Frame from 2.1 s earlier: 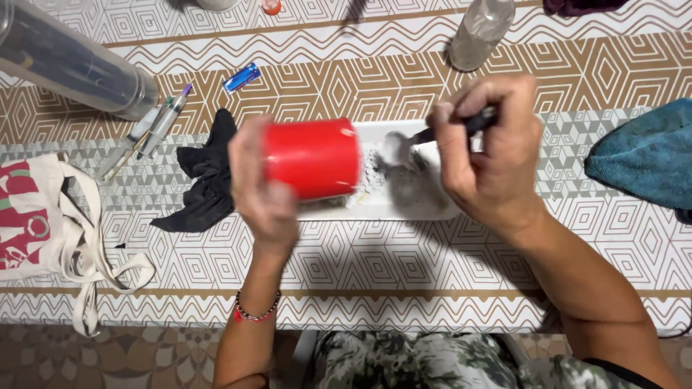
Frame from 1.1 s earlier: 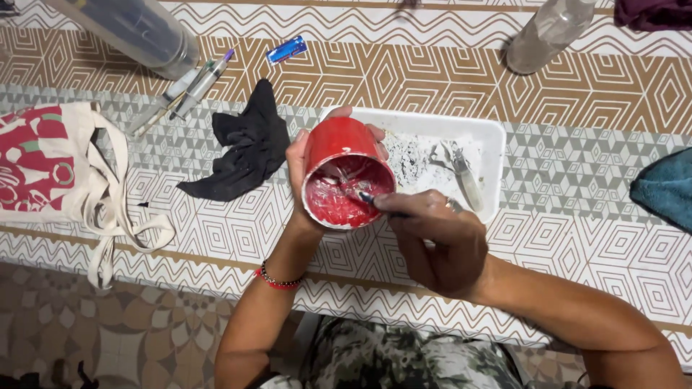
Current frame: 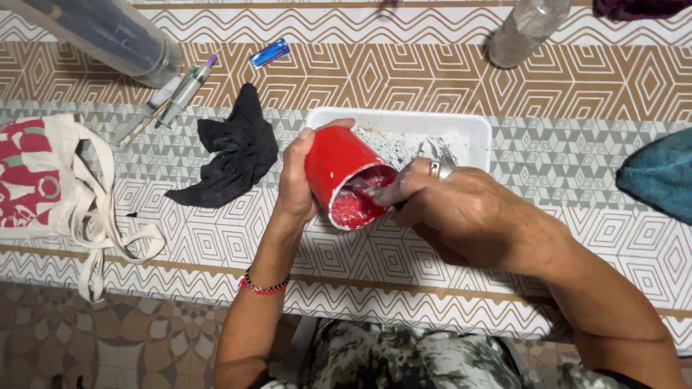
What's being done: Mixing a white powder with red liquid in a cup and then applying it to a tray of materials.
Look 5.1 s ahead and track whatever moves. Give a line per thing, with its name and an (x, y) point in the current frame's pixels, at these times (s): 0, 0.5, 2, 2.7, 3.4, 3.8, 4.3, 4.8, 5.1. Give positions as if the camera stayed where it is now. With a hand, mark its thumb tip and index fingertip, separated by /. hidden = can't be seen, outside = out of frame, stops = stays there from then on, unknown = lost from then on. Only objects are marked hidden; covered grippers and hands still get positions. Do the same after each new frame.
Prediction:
red plastic cup: (349, 176) (354, 180) (336, 168) (338, 178) (342, 173) (345, 170) (347, 180) (330, 162) (332, 165)
spoon with dark blue handle: (378, 194) (378, 192) (367, 195) (359, 210) (359, 184) (367, 182) (381, 186) (387, 172) (388, 174)
left hand: (307, 131)/(350, 124) (313, 132)/(353, 128) (307, 128)/(350, 131) (311, 129)/(356, 134) (300, 129)/(346, 127) (298, 131)/(341, 123) (308, 132)/(348, 131) (277, 126)/(319, 113) (282, 128)/(321, 115)
right hand: (407, 208)/(399, 210) (397, 201)/(402, 201) (396, 189)/(407, 201) (391, 226)/(382, 233) (380, 219)/(372, 205) (390, 209)/(381, 184) (428, 191)/(420, 216) (416, 183)/(418, 182) (406, 180)/(410, 184)

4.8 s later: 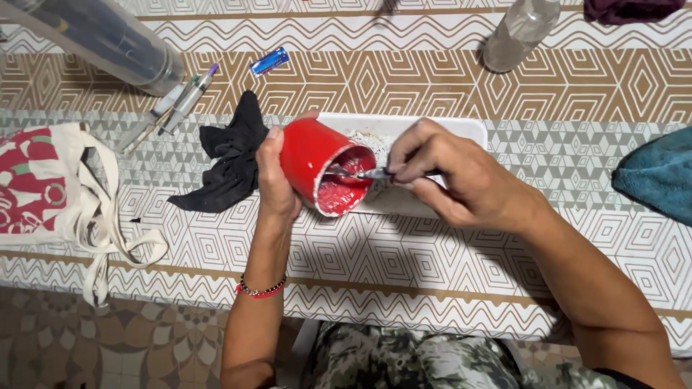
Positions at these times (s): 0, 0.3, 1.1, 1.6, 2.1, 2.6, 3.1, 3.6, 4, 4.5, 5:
red plastic cup: (327, 165) (328, 168) (333, 137) (365, 141) (369, 145) (350, 134) (355, 118) (459, 61) (415, 55) (390, 55) (386, 55)
spoon with dark blue handle: (381, 173) (390, 177) hidden (576, 142) hidden hidden (510, 175) (461, 193) stops
clear spray bottle: (520, 32) (520, 32) (520, 32) (520, 32) (520, 32) (520, 32) (520, 32) (520, 32) (538, 37) (455, 139) (461, 149)
left hand: (275, 131)/(316, 117) (279, 132)/(318, 120) (284, 117)/(299, 72) (364, 171)/(335, 100) (379, 160)/(359, 107) (285, 125)/(322, 101) (307, 145)/(349, 109) (462, 114)/(420, 39) (436, 97)/(381, 27) (391, 84)/(359, 17) (407, 88)/(357, 19)
right hand: (409, 183)/(411, 182) (400, 181)/(404, 184) (460, 123)/(469, 121) (455, 110)/(453, 108) (489, 102)/(490, 101) (486, 97)/(497, 81) (464, 165)/(481, 150) (487, 30)/outside (524, 37)/outside (438, 115)/(430, 75) (450, 127)/(429, 92)

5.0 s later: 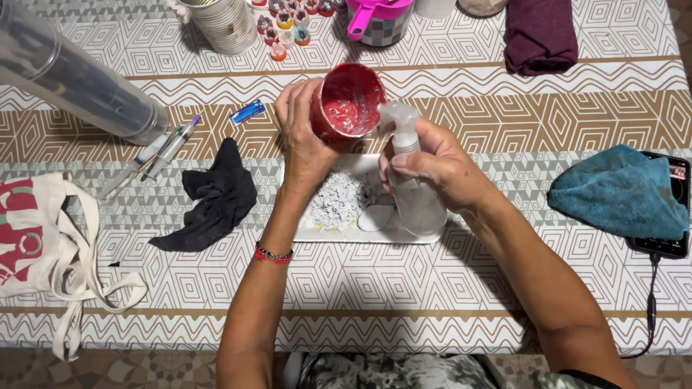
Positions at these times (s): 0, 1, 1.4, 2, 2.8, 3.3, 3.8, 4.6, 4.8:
clear spray bottle: (413, 178) (430, 176) (426, 185) (426, 182) (426, 178) (430, 177) (427, 185) (429, 189) (423, 189)
left hand: (367, 131)/(320, 78) (371, 148)/(309, 75) (371, 131)/(306, 74) (350, 114)/(296, 76) (347, 116)/(298, 75) (352, 117)/(307, 79) (372, 160)/(335, 97) (364, 146)/(321, 77) (367, 137)/(324, 78)
right hand: (399, 161)/(381, 134) (411, 150)/(395, 128) (400, 168)/(381, 145) (402, 166)/(382, 134) (404, 163)/(389, 141) (408, 160)/(397, 142) (405, 172)/(383, 138) (407, 170)/(383, 143) (399, 176)/(379, 153)

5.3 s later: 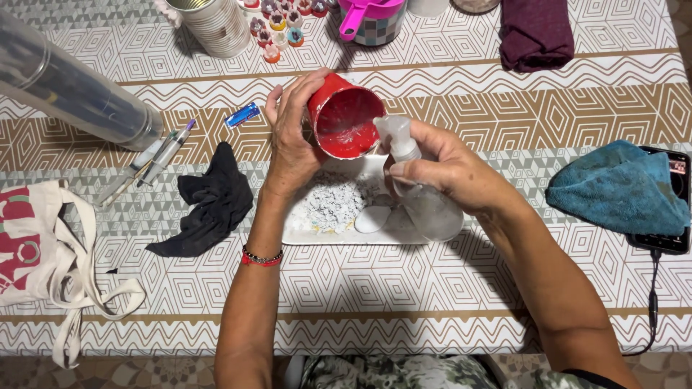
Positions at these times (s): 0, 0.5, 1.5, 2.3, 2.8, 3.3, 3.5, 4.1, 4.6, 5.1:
spoon with dark blue handle: (387, 209) (387, 209) (387, 209) (387, 209) (387, 209) (387, 209) (471, 179) (352, 170) (346, 186) (361, 167)
clear spray bottle: (419, 185) (416, 187) (430, 177) (439, 127) (420, 106) stops
small silver metal utensil: hidden hidden (414, 213) (414, 213) (414, 213) (415, 211) (416, 210) (418, 208) (409, 194) (407, 180)
left hand: (360, 133)/(319, 80) (350, 133)/(319, 81) (348, 141)/(319, 81) (352, 155)/(314, 91) (354, 151)/(314, 98) (421, 200)/(430, 187) (407, 201)/(433, 186) (344, 152)/(335, 143) (351, 155)/(342, 139) (370, 141)/(364, 140)
right hand: (397, 171)/(382, 144) (391, 179)/(371, 152) (407, 162)/(391, 134) (416, 148)/(440, 58) (407, 101)/(453, 43) (449, 156)/(471, 118) (444, 163)/(453, 114) (428, 213)/(434, 197) (428, 205)/(421, 194) (420, 172)/(413, 175)

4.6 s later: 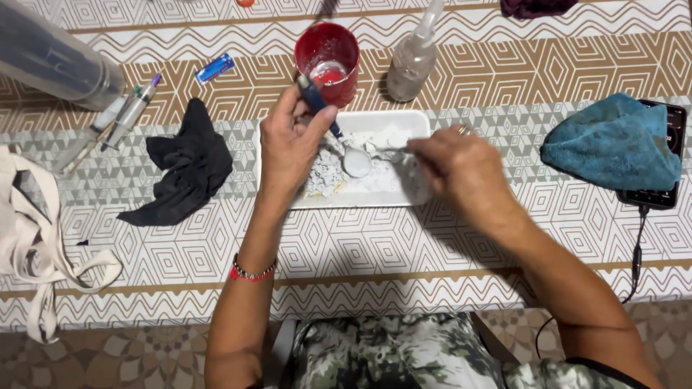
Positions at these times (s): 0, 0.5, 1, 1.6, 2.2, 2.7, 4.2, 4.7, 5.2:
spoon with dark blue handle: (333, 125) (353, 110) (353, 108) (358, 113) (359, 109) (354, 110) (366, 111) stops
small silver metal utensil: (402, 150) (400, 133) (378, 133) (388, 127) (386, 129) (379, 140) (384, 140) (385, 140) (385, 151)
left hand: (338, 107)/(327, 89) (359, 92)/(353, 91) (362, 93)/(347, 101) (368, 99)/(352, 100) (369, 102)/(354, 104) (363, 99)/(348, 106) (380, 108)/(364, 94) (375, 109)/(362, 93) (381, 111)/(367, 95)
right hand: (421, 164)/(414, 152) (413, 126)/(406, 130) (376, 138)/(379, 134) (385, 130)/(387, 130) (387, 135)/(385, 135) (376, 148)/(375, 144) (387, 146)/(384, 141) (381, 150)/(378, 144) (384, 158)/(385, 151)

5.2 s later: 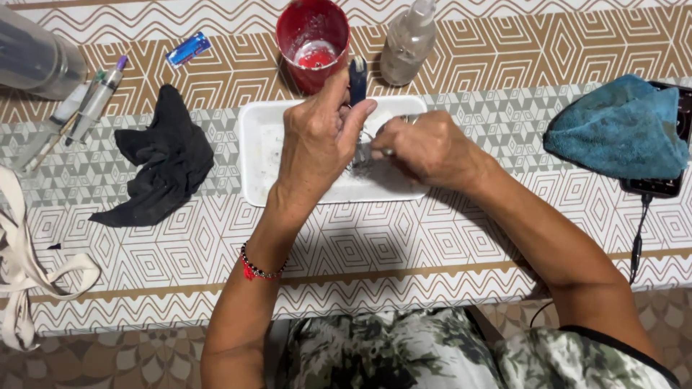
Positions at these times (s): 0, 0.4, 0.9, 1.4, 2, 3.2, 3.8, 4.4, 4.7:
small silver metal utensil: (378, 149) (367, 153) (369, 150) (381, 147) (376, 136) (383, 135) (370, 152) stops
left hand: (373, 104)/(357, 86) (376, 106)/(360, 81) (374, 107)/(359, 78) (366, 102)/(350, 78) (360, 96)/(346, 80) (359, 102)/(349, 91) (368, 106)/(357, 78) (368, 106)/(358, 78) (360, 100)/(348, 85)
right hand: (377, 154)/(378, 146) (366, 159)/(370, 154) (371, 151)/(377, 148) (380, 152)/(380, 144) (373, 142)/(372, 142) (383, 139)/(383, 140) (369, 156)/(374, 153) (371, 157)/(378, 155) (376, 153)/(376, 153)

